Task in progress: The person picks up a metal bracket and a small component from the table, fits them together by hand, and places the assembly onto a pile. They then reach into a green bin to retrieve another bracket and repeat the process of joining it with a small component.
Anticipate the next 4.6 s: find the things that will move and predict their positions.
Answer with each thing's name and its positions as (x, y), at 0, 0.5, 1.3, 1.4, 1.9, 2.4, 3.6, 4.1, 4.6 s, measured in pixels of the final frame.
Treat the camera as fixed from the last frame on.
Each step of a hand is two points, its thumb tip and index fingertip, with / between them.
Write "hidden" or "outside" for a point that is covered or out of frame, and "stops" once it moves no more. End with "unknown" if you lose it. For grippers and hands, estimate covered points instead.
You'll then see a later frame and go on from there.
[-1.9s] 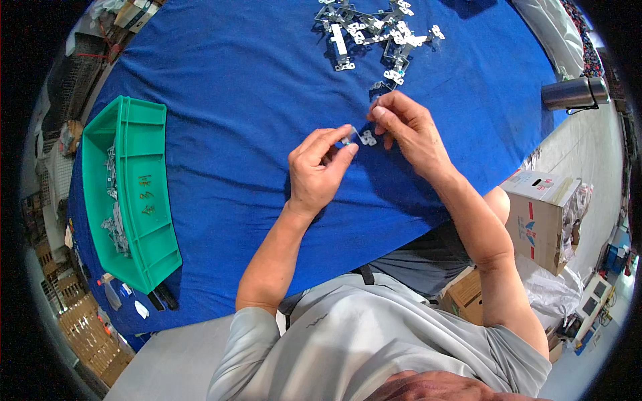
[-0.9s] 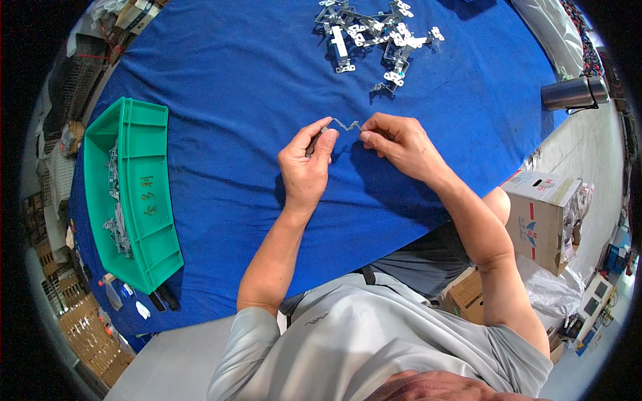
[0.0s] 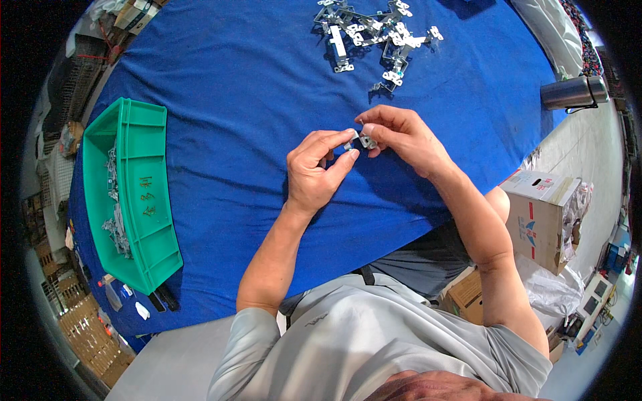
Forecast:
bent metal bracket: (350, 141) (333, 121) (350, 142) (352, 143) (334, 121) (346, 138) (347, 137) (331, 129) (325, 129)
left hand: (353, 153)/(352, 132) (327, 128)/(329, 120) (353, 151)/(353, 131) (355, 151)/(354, 132) (329, 128)/(330, 121) (350, 146)/(347, 127) (349, 147)/(345, 128) (342, 137)/(336, 122) (333, 133)/(328, 121)
right hand: (366, 124)/(357, 126) (363, 130)/(362, 136) (365, 128)/(358, 129) (366, 126)/(361, 128) (364, 131)/(362, 135) (368, 122)/(363, 127) (368, 125)/(361, 123) (375, 117)/(369, 121) (361, 132)/(357, 136)

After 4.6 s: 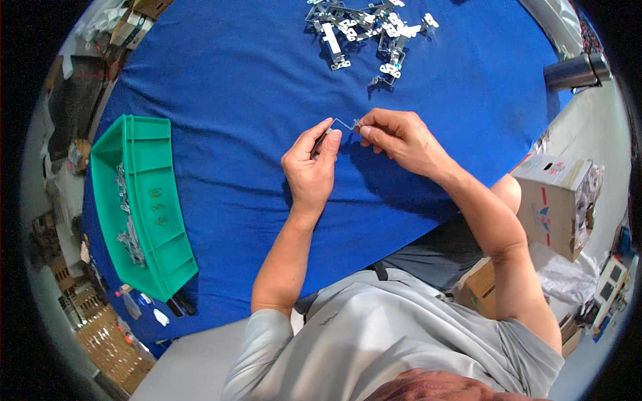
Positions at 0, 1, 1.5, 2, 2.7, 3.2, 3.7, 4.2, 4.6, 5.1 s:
thin metal pin: (358, 125) (359, 108) (352, 124) stops
left hand: (337, 132)/(331, 120) (333, 137)/(323, 123) (329, 135)/(323, 124) (341, 143)/(332, 127) (334, 138)/(327, 125) (343, 145)/(335, 127) (328, 133)/(323, 123) (335, 138)/(325, 124) (343, 143)/(334, 126) (326, 132)/(325, 124)
right hand: (364, 129)/(361, 132) (365, 117)/(365, 117) (359, 132)/(360, 130) (360, 130)/(360, 122) (363, 129)/(363, 124) (361, 125)/(364, 114) (358, 131)/(357, 132) (360, 132)/(364, 126) (361, 130)/(362, 122) (361, 127)/(356, 129)

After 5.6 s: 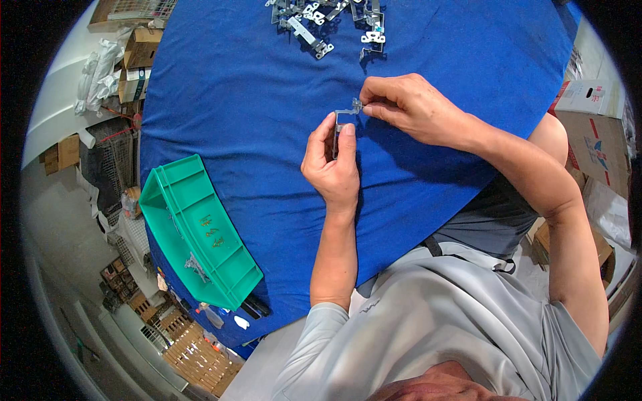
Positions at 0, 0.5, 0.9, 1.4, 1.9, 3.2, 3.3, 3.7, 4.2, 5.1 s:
bent metal bracket: (336, 125) (345, 124) (335, 123) (333, 119) (346, 124) (345, 137) (340, 116) (347, 113) (359, 114) (359, 114)
thin metal pin: (360, 105) (362, 109) (360, 84) (356, 107) (358, 109) (366, 120) (367, 109) stops
left hand: (344, 126)/(334, 114) (354, 125)/(340, 114) (346, 124)/(337, 114) (339, 123)/(333, 114) (356, 126)/(340, 112) (329, 124)/(332, 110) (331, 120)/(336, 108) (339, 119)/(345, 106) (352, 120)/(348, 108) unknown
right hand: (369, 110)/(372, 102) (369, 108)/(370, 95) (366, 90)/(369, 89) (365, 114)/(367, 114) (365, 110)/(366, 99) (368, 127)/(370, 129) (374, 113)/(375, 113) (375, 108)/(374, 104) (378, 104)/(374, 100) (373, 107)/(379, 111)

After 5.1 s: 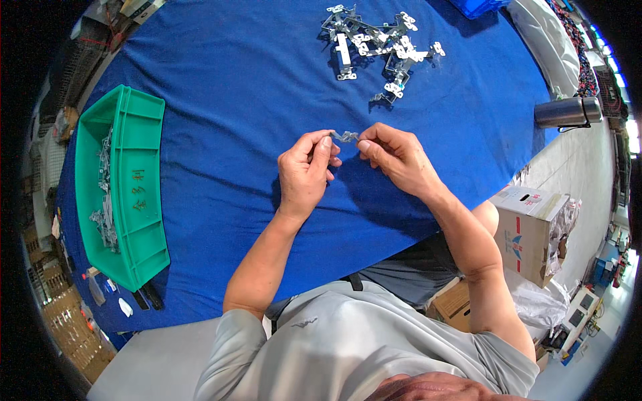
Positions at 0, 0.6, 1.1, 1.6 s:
bent metal bracket: (347, 143) (347, 143) (348, 143) (307, 128)
thin metal pin: (357, 139) (358, 139) (361, 139) (336, 136)
right hand: (362, 143)/(362, 148) (364, 142)/(362, 143) (367, 135)/(363, 137) (347, 135)/(355, 131)

